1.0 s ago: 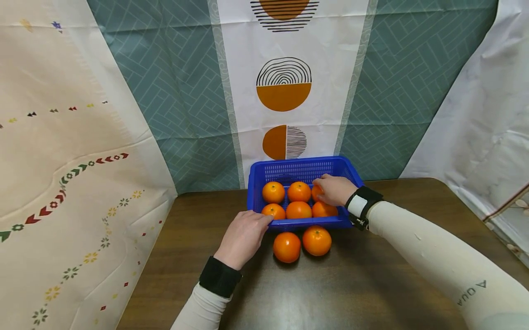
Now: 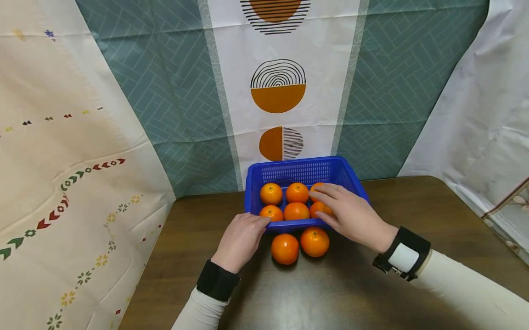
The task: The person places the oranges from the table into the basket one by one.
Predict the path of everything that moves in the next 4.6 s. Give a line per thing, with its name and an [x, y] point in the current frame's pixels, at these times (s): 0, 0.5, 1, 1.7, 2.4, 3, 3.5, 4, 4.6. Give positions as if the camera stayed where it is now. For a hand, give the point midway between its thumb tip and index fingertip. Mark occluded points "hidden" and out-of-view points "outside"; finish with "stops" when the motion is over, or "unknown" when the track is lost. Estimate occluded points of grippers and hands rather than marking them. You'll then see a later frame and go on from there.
orange: [315, 242] [315, 242] [315, 242] [315, 243] [315, 244] [318, 247] [319, 248] [326, 250] [340, 237]
right hand: [310, 207] [319, 258] [318, 262] [315, 259] [310, 256] [312, 253] [314, 253] [323, 257] [334, 244]

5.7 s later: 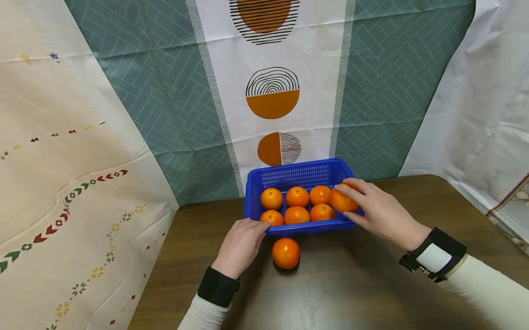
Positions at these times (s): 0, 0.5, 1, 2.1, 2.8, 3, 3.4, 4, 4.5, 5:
orange: [345, 199] [343, 194] [341, 195] [337, 196] [332, 196] stops
right hand: [339, 204] [336, 198] [333, 199] [329, 199] [325, 200] [325, 201] [326, 201] [325, 200] [320, 207] [313, 222]

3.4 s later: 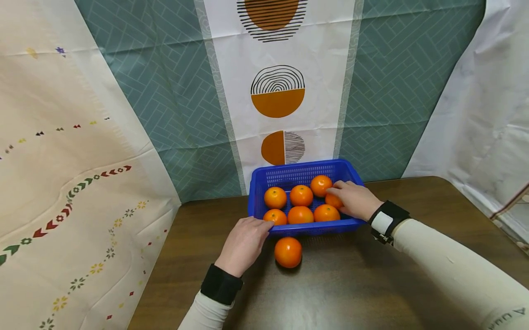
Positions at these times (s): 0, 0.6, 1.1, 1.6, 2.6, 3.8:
right hand: [330, 202] [328, 200] [323, 208] [317, 222] [301, 252] [281, 266]

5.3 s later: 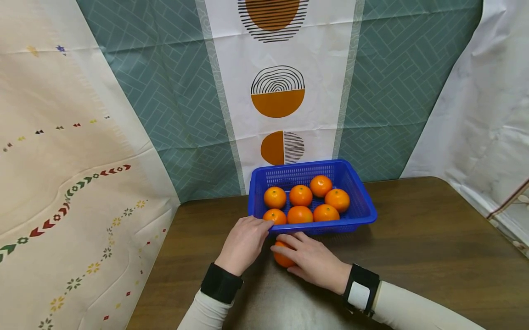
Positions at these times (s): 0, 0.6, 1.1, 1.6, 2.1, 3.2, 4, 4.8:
orange: [286, 253] [290, 263] [294, 265] [296, 265] [296, 261] [302, 218] [297, 195] [291, 195]
right hand: [276, 262] [281, 272] [284, 274] [286, 275] [287, 272] [294, 226] [288, 199] [281, 198]

